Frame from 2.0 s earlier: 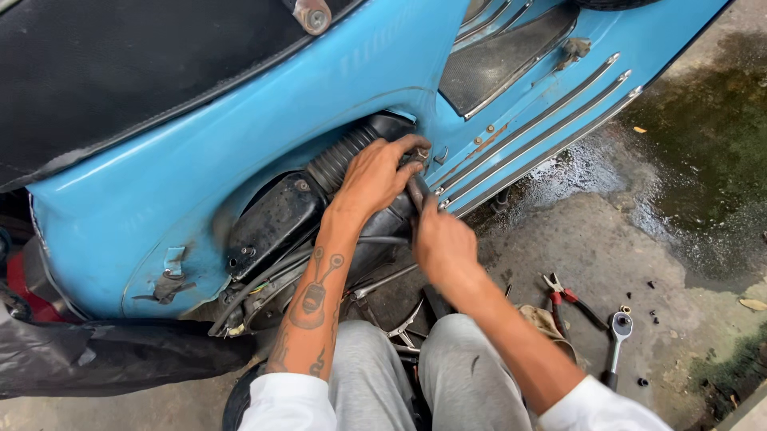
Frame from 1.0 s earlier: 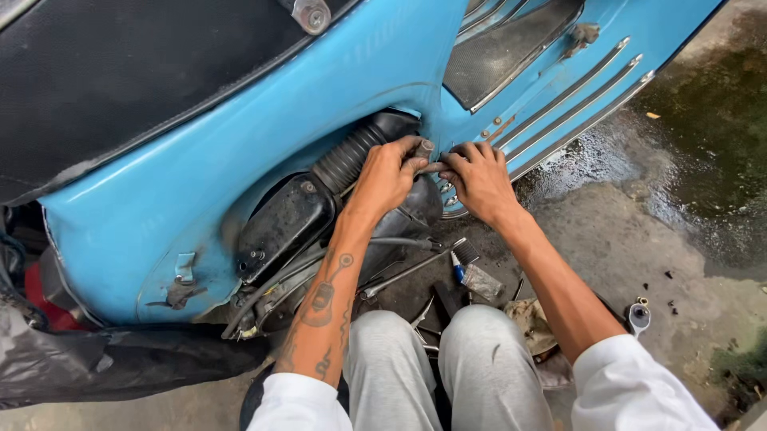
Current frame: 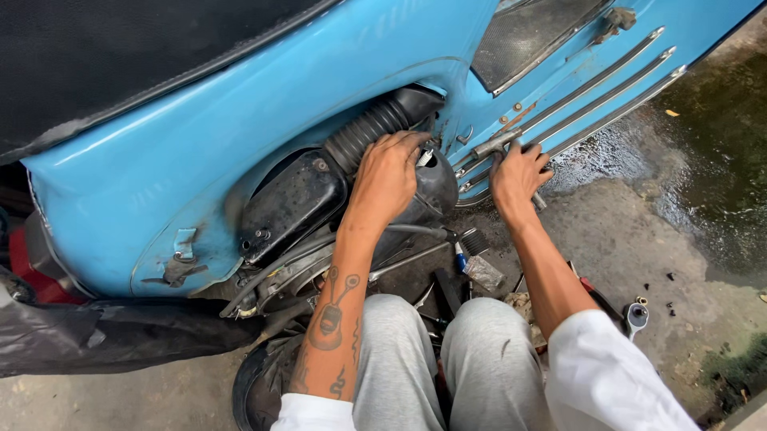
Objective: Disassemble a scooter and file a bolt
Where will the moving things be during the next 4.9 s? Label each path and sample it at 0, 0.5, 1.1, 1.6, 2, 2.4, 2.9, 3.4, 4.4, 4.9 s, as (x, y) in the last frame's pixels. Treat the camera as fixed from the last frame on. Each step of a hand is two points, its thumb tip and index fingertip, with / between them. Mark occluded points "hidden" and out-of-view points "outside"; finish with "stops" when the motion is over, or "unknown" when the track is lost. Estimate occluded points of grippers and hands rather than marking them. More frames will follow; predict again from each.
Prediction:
T-shaped metal spark plug wrench: (505, 148) (507, 174) stops
left hand: (412, 151)/(431, 140) (394, 138)/(413, 122) (400, 139)/(419, 126) (393, 139)/(411, 120) (400, 143)/(417, 126) (425, 157)/(423, 134) (411, 157)/(412, 141) (414, 157)/(415, 144) (412, 159)/(413, 145) (411, 157)/(407, 147)
right hand: (500, 156)/(511, 150) (429, 147)/(435, 149) (433, 160)/(435, 156) (431, 156)/(440, 155) (431, 156)/(436, 154) (431, 159)/(435, 152) (423, 154)/(435, 151) (427, 153)/(438, 154) (429, 154)/(432, 152) (428, 157)/(429, 151)

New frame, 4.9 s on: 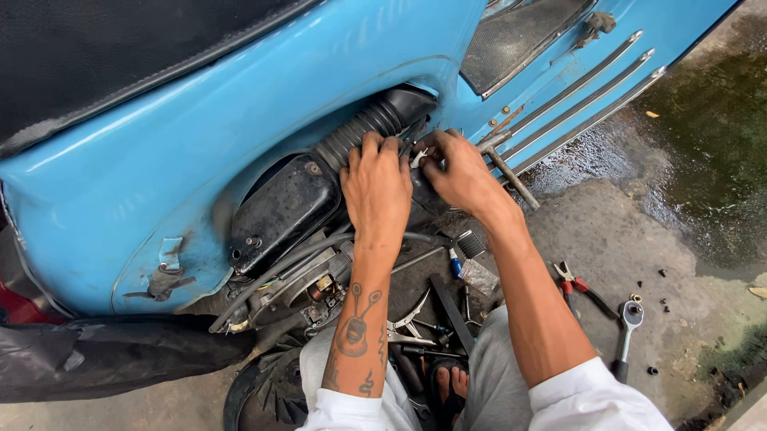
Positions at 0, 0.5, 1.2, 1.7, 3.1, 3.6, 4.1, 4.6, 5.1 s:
spark plug: (421, 156) (428, 152) (416, 145) (419, 145) (439, 133) (437, 133) (431, 143) (445, 152) (472, 291)
left hand: (403, 159)/(399, 149) (400, 155)/(388, 150) (399, 156)/(386, 150) (400, 156)/(387, 151) (407, 147)/(403, 138) (427, 141)/(423, 128) (419, 140)/(424, 128) (447, 157)/(451, 129) (479, 299)/(488, 288)
right hand: (420, 159)/(421, 153) (413, 155)/(417, 146) (418, 153)/(426, 151) (417, 155)/(428, 155) (461, 120)/(452, 126) (459, 117)/(450, 133) (425, 165)/(423, 164) (432, 171)/(436, 157) (500, 305)/(480, 288)

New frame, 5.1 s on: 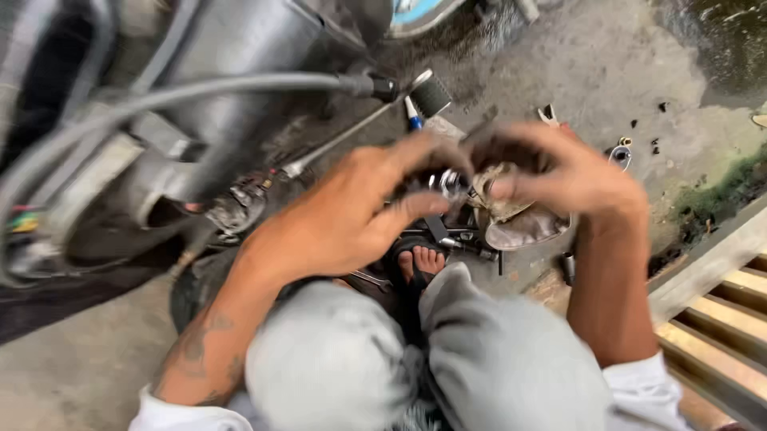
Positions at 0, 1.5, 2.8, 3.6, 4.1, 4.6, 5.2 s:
spark plug: (447, 182) hidden (372, 200) (385, 190) (400, 207) (391, 212) (385, 194)
dark flat wire brush: (436, 227) (435, 197) (425, 216) (410, 211) (413, 205) (411, 201) (400, 190)
left hand: (458, 198)/(475, 173) (428, 207)/(427, 201) (364, 204)/(373, 197) (379, 193)/(381, 185) (395, 205)/(399, 200) (381, 209)/(389, 205) (390, 195)/(387, 194)
right hand: (489, 193)/(459, 164) (434, 226)/(439, 195) (431, 246)/(428, 217) (417, 228)/(412, 199) (416, 220)/(420, 187) (422, 212)/(418, 180) (402, 220)/(401, 184)

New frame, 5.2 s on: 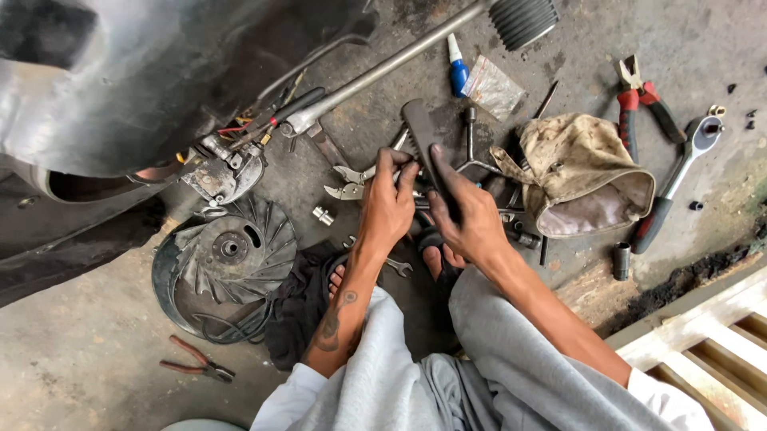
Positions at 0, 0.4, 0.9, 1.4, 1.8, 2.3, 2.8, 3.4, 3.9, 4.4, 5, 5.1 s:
spark plug: (405, 163) (388, 155) (395, 173) (399, 176) (398, 183) (383, 161) (399, 176) (376, 149) (408, 184) (393, 173) (412, 177) (406, 177)
dark flat wire brush: (433, 158) (424, 179) (454, 167) (428, 178) (434, 186) (441, 200) (474, 167) (432, 193) (422, 172) (441, 187) (445, 171) (430, 164)
left hand: (412, 164)/(408, 163) (381, 156)/(379, 152) (403, 177)/(394, 168) (390, 164)/(402, 178) (391, 167)/(402, 173) (381, 162)/(392, 160) (400, 180)/(411, 162) (371, 157)/(381, 144) (402, 176)/(411, 182) (384, 169)/(393, 164) (410, 183)/(415, 172) (414, 179)/(417, 162)
right hand: (427, 197)/(428, 150) (433, 216)/(427, 179) (446, 202)/(451, 158) (437, 211)/(433, 179) (446, 213)/(442, 184) (444, 222)/(440, 195) (469, 199)/(480, 157) (437, 223)/(434, 190) (429, 205)/(426, 174) (447, 215)/(441, 185) (441, 202)/(442, 169) (436, 201)/(436, 171)

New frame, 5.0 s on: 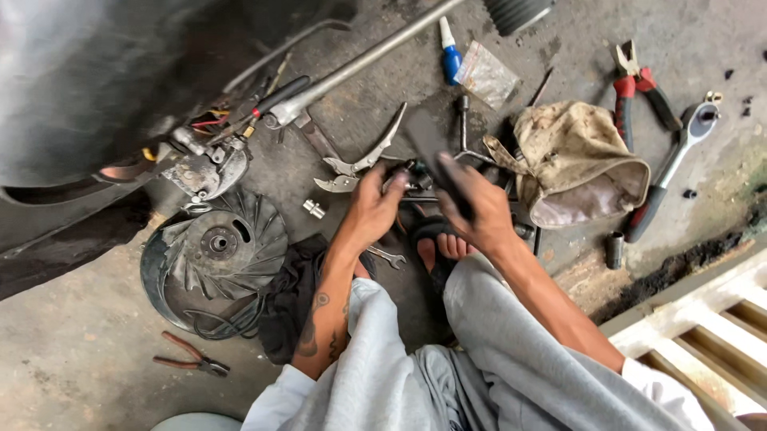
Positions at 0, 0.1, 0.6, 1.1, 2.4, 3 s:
spark plug: (404, 169) (398, 168) (378, 156) (398, 169) (396, 152) (394, 171)
dark flat wire brush: (437, 162) (422, 155) (437, 180) (441, 167) (431, 171) (419, 161)
left hand: (402, 175)/(408, 163) (407, 171)/(409, 152) (368, 155)/(379, 163) (388, 168)/(395, 174) (394, 162)/(403, 157) (389, 167)/(399, 172)
right hand: (434, 194)/(435, 160) (429, 193)/(429, 162) (444, 209)/(442, 178) (441, 202)/(443, 170) (440, 189)/(433, 153) (424, 193)/(420, 164)

